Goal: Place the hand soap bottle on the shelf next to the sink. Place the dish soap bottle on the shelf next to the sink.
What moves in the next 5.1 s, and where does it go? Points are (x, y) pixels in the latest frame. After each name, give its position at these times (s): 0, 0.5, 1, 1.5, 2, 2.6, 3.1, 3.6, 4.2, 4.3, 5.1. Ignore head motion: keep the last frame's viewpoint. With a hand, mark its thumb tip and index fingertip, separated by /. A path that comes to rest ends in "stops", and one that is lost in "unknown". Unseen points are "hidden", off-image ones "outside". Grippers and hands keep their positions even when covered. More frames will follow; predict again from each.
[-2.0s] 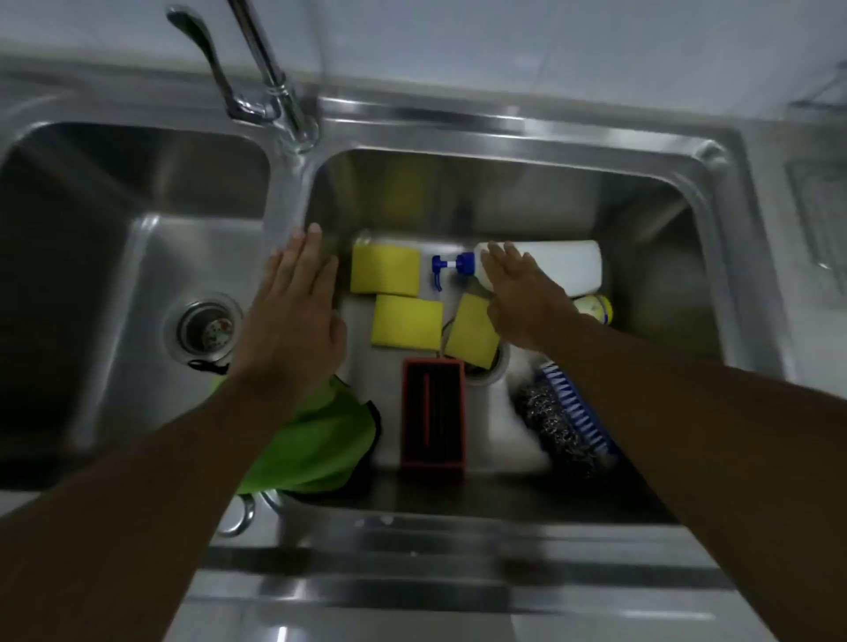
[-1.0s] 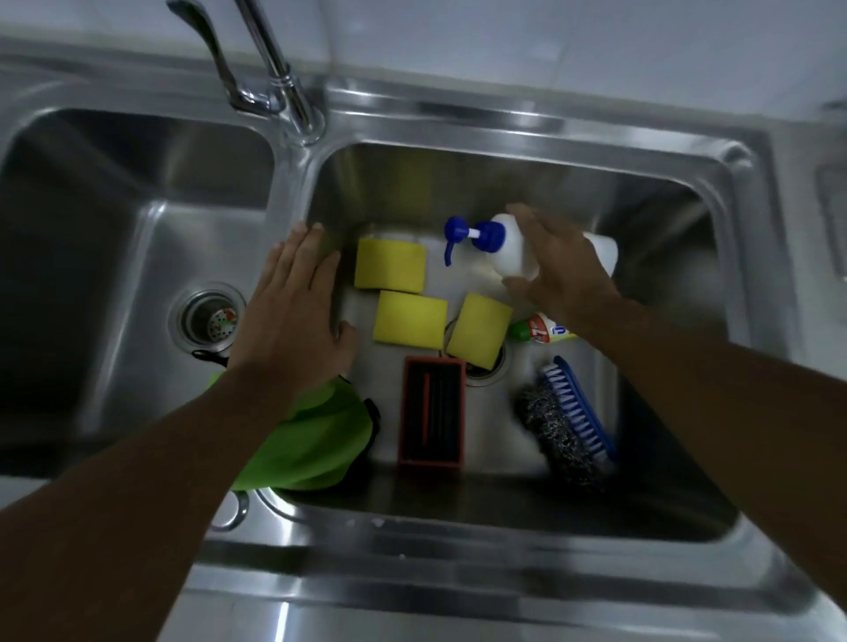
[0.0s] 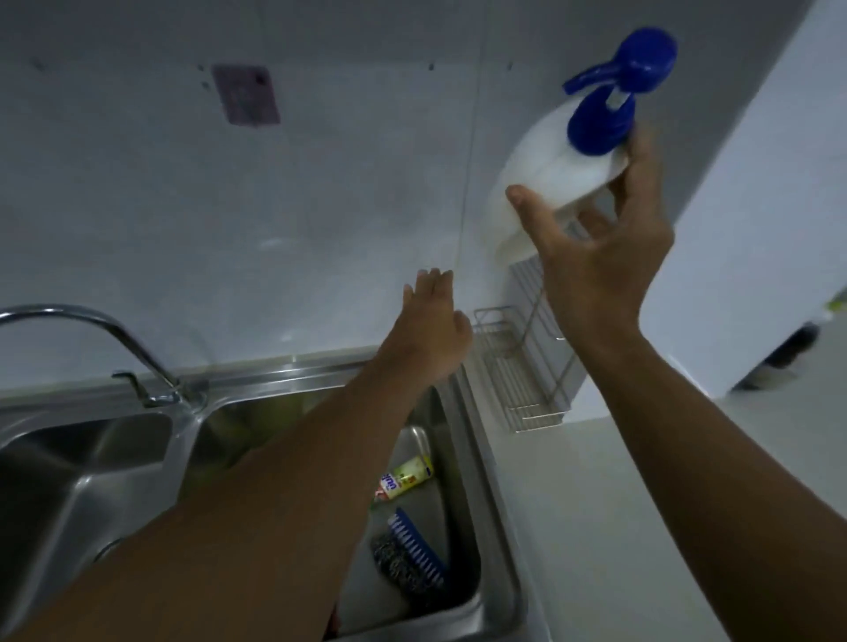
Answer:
white pump bottle with blue top: (556, 172) (581, 218) (574, 221) (544, 192) (533, 184) (534, 177) stops
yellow dish soap bottle with green cap: (401, 479) (401, 479) (401, 479) (401, 479) (401, 479) (401, 479) (401, 479) (409, 471) (378, 440) (374, 426) (561, 186)
left hand: (462, 309)/(448, 266) (560, 292)/(529, 255) (547, 280)/(524, 247) (541, 277)/(520, 247) (537, 293)/(516, 264) (320, 419)/(307, 390) (248, 498)/(247, 460) (219, 496)/(215, 464) (251, 485)/(235, 438) (270, 467)/(258, 421) (527, 269)/(509, 241)
right hand: (521, 185)/(622, 127) (564, 182)/(648, 135) (567, 230)/(626, 155) (567, 202)/(572, 139) (562, 184)/(558, 131) (373, 383)/(360, 353) (366, 499)/(365, 478) (384, 502)/(376, 496) (359, 435)/(364, 429) (355, 409)/(365, 404) (553, 136)/(591, 138)

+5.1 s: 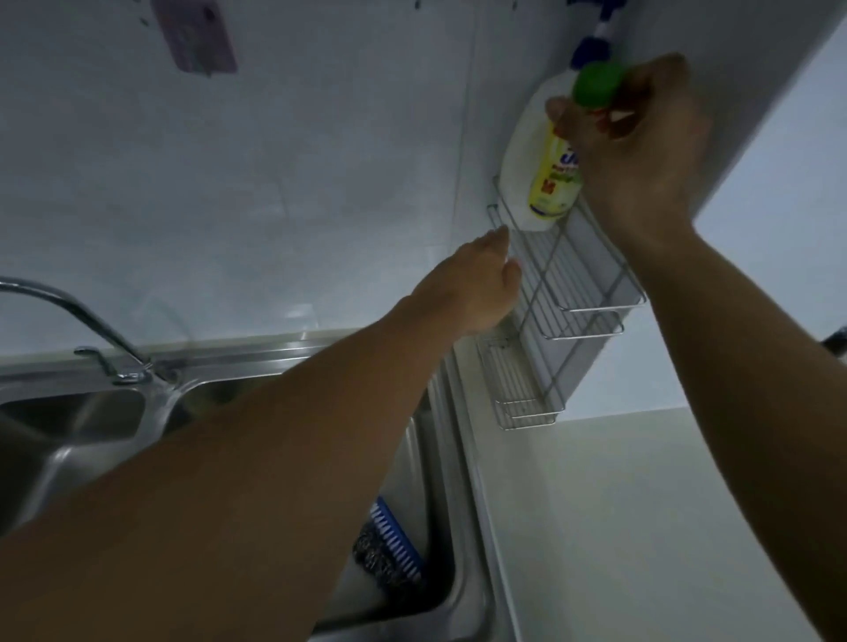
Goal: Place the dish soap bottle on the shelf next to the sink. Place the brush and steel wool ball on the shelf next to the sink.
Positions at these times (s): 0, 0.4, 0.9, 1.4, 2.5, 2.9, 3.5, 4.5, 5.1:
yellow dish soap bottle with green cap: (565, 156) (543, 197) (537, 183) stops
blue and white scrub brush: (396, 540) (396, 540) (396, 540) (396, 540) (388, 505) (380, 455) (455, 345) (569, 242) (603, 259)
steel wool scrubber: (377, 560) (377, 560) (377, 560) (377, 560) (362, 499) (353, 465) (382, 392) (500, 263) (573, 250)
left hand: (519, 256)/(503, 221) (550, 260)/(522, 222) (545, 267)/(520, 232) (385, 425)/(376, 395) (371, 521)/(373, 502) (367, 464)/(356, 444) (389, 375)/(382, 352) (505, 221)/(489, 208) (598, 257)/(566, 220)
right hand: (555, 90)/(604, 95) (525, 157)/(574, 149) (519, 208)/(568, 158) (402, 382)/(399, 342) (388, 511)/(396, 488) (381, 459)/(394, 429) (445, 342)/(465, 322) (591, 271)/(592, 249) (640, 272)/(598, 247)

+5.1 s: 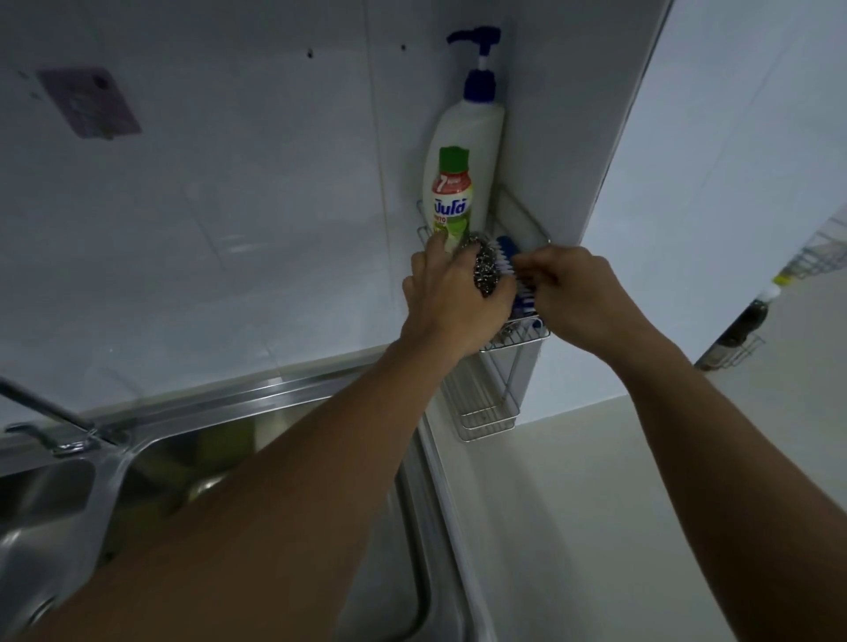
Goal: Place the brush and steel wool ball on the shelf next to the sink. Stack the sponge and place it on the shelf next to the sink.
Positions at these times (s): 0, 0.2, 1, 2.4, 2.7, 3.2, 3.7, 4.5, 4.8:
steel wool scrubber: (483, 267) (489, 275) (483, 290) stops
yellow sponge: hidden hidden hidden (236, 555) (216, 560) (167, 548) (122, 554) (60, 610) hidden
yellow sponge: (271, 537) (271, 537) (271, 537) (287, 517) (276, 513) (189, 511) (159, 526) (69, 566) (74, 568)
left hand: (509, 270)/(480, 238) (496, 287)/(481, 245) (287, 427)/(272, 392) (221, 581)/(212, 551) (208, 578)/(190, 532) (158, 540)/(164, 510) (117, 513)/(145, 501) (29, 561)/(27, 549) (26, 568)/(43, 542)
right hand: (549, 279)/(510, 260) (518, 285)/(492, 279) (333, 403)/(302, 352) (279, 549)/(283, 522) (261, 542)/(272, 508) (171, 543)/(176, 501) (129, 563)/(147, 508) (218, 517)/(206, 491) (226, 528)/(209, 500)

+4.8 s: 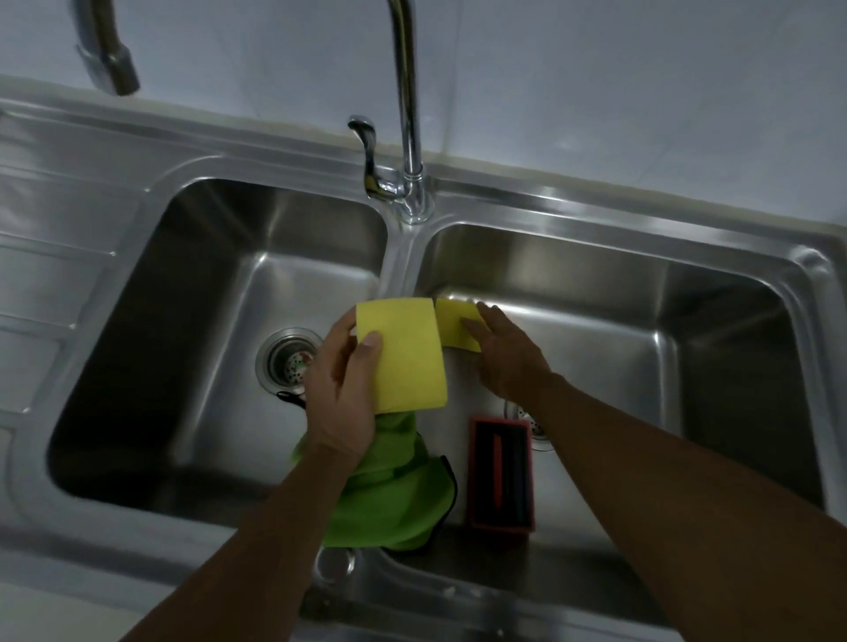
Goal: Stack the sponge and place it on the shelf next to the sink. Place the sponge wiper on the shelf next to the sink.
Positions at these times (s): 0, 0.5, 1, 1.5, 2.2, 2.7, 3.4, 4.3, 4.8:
yellow sponge: (459, 324) (470, 356) (469, 302) (469, 332) (786, 317) outside outside outside outside
yellow sponge: hidden hidden hidden (414, 378) (749, 336) outside outside outside outside
yellow sponge: (401, 353) (404, 353) (409, 348) (422, 352) (808, 340) outside outside outside outside
left hand: (369, 333)/(371, 303) (373, 332)/(376, 309) (396, 323)/(379, 299) (419, 317)/(419, 290) (728, 303)/(734, 282) outside outside (700, 359)/(706, 294) (405, 435)/(397, 376)
right hand: (486, 360)/(468, 318) (464, 388)/(484, 352) (457, 328)/(484, 276) (435, 391)/(480, 305) (762, 398)/outside outside outside outside (523, 481)/(520, 414)

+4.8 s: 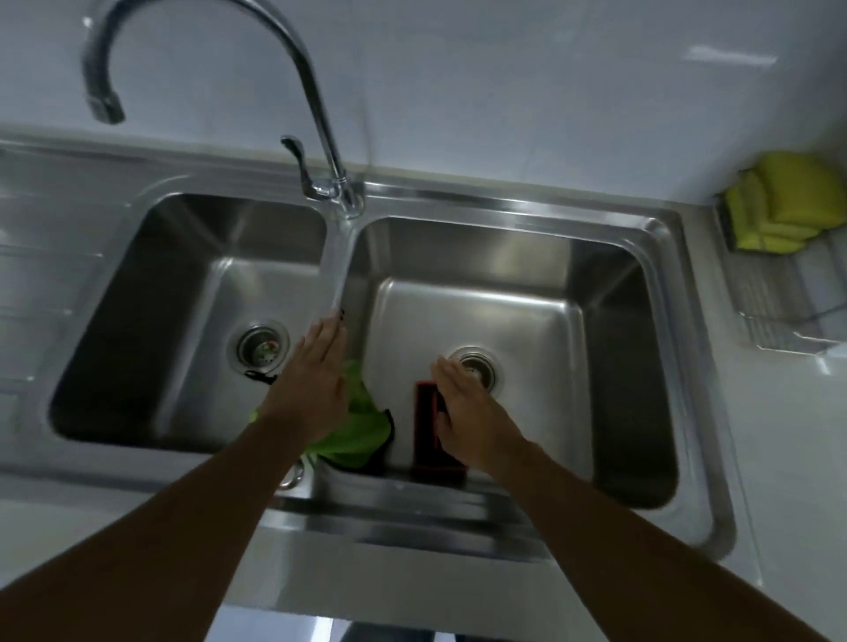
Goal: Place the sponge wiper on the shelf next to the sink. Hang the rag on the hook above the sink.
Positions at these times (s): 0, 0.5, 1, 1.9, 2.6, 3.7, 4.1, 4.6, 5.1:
red and black sponge wiper: (434, 428) (430, 425) (429, 421) (771, 287) (759, 295) (771, 295) stops
green rag with black trim: (344, 424) (344, 424) (344, 424) (344, 424) (344, 424) (344, 424) (344, 424) (307, 417) (326, 414)
left hand: (340, 371)/(336, 334) (342, 368)/(339, 324) (343, 369)/(340, 328) (706, 307)/(705, 249) (782, 306)/(786, 252) (533, 363)/(522, 307) (320, 443)/(309, 388) (289, 445)/(290, 396) (297, 384)/(278, 427)
right hand: (442, 410)/(438, 359) (431, 421)/(435, 378) (443, 410)/(430, 377) (832, 272)/outside (816, 248)/(790, 250) (624, 350)/(605, 312) (404, 416)/(374, 385) (307, 411)/(297, 375) (336, 420)/(343, 410)

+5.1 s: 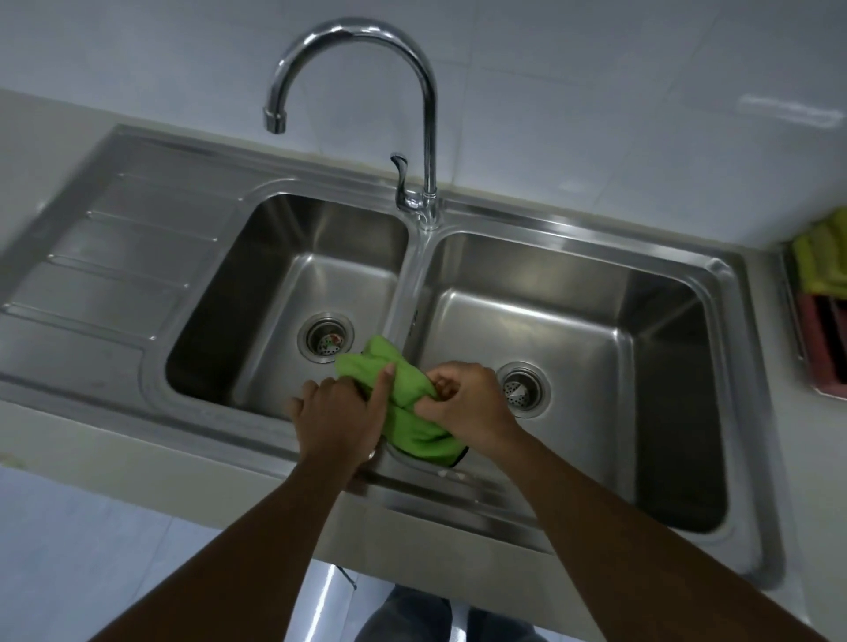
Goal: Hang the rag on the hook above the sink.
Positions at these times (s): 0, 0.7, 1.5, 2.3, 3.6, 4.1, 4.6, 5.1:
green rag with black trim: (401, 401) (508, 339) (614, 326) (651, 300) (674, 114) (639, 134) stops
left hand: (384, 370)/(357, 407) (519, 334)/(504, 308) (604, 301)/(607, 267) (710, 165)/(660, 120) outside outside/(662, 30) (518, 103)/(505, 121) (520, 95)/(512, 112)
right hand: (415, 405)/(421, 398) (548, 298)/(546, 279) (630, 291)/(606, 284) (693, 238)/(697, 228) outside outside/(738, 23) (793, 147)/(780, 171) (792, 155)/(783, 169)

